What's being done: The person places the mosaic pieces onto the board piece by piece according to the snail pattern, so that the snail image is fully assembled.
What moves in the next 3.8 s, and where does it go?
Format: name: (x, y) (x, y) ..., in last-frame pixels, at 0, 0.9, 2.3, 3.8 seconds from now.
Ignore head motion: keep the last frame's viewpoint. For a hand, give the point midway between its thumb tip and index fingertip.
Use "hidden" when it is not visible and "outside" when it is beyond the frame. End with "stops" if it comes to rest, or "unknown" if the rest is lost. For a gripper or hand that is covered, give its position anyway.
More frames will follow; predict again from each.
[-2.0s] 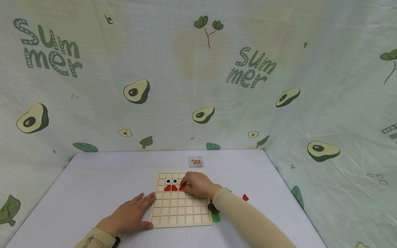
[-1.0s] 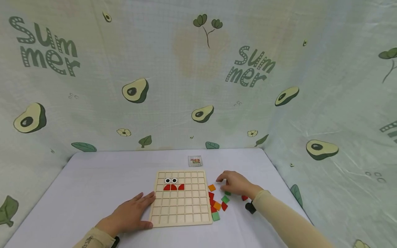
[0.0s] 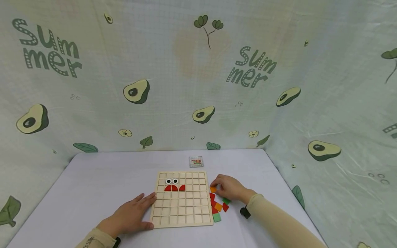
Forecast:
orange square tile: (213, 189) (214, 190) (199, 183) (189, 188)
right hand: (214, 192) (215, 192) (199, 186) (216, 187)

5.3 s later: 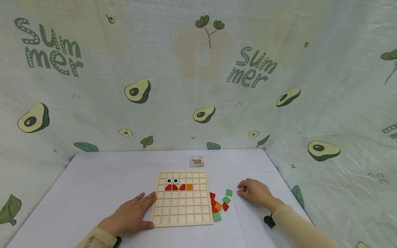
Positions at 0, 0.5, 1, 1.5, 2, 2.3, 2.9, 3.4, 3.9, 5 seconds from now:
red quarter-circle tile: (244, 189) (240, 194) (238, 193) (239, 193) (230, 185) (210, 183) (196, 185) stops
right hand: (241, 195) (241, 197) (239, 197) (240, 196) (229, 188) (209, 186) (196, 189) (195, 189) (195, 190) (208, 189)

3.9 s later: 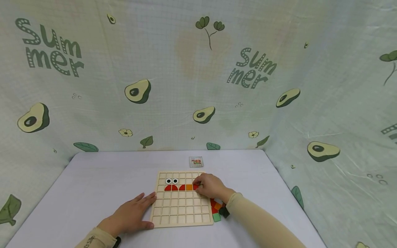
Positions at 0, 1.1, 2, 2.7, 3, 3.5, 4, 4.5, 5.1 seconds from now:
green square tile: hidden hidden (229, 193) (228, 192) (228, 190) (205, 185) (178, 192) (175, 194) (175, 195)
right hand: (195, 190) (208, 189) (231, 197) (231, 196) (229, 192) (206, 188) (178, 195) (176, 197) (176, 198)

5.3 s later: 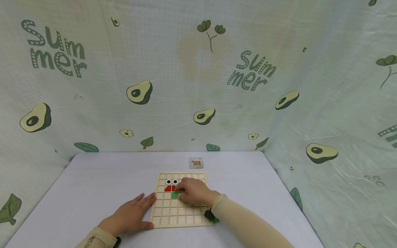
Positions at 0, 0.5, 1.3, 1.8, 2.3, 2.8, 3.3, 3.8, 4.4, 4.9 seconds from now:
red quarter-circle tile: (212, 197) (212, 197) (212, 197) (212, 196) (213, 195) (214, 193) (214, 193) (210, 189) (184, 193) (182, 194)
right hand: (178, 197) (204, 194) (212, 198) (212, 198) (213, 199) (215, 198) (216, 198) (211, 193) (183, 196) (181, 197)

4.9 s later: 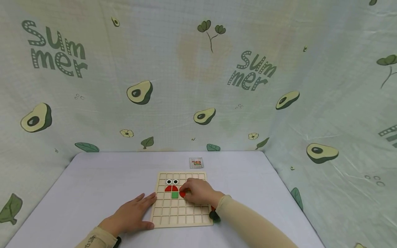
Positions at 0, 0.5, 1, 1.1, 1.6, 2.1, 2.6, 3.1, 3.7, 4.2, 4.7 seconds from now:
orange square tile: (218, 207) (218, 207) (218, 207) (218, 207) (219, 207) (218, 206) (217, 206) (218, 202) (218, 201) (220, 197) (219, 194)
right hand: (182, 197) (193, 193) (218, 199) (220, 201) (221, 209) (219, 211) (218, 208) (219, 205) (219, 205) (221, 201) (220, 197)

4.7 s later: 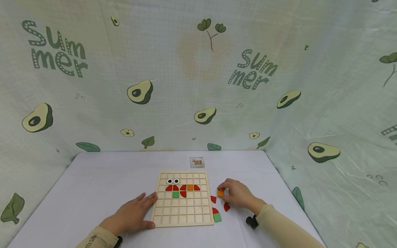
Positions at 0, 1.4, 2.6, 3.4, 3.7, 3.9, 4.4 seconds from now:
orange square tile: (220, 194) (190, 194) stops
right hand: (221, 197) (191, 197) (215, 200) stops

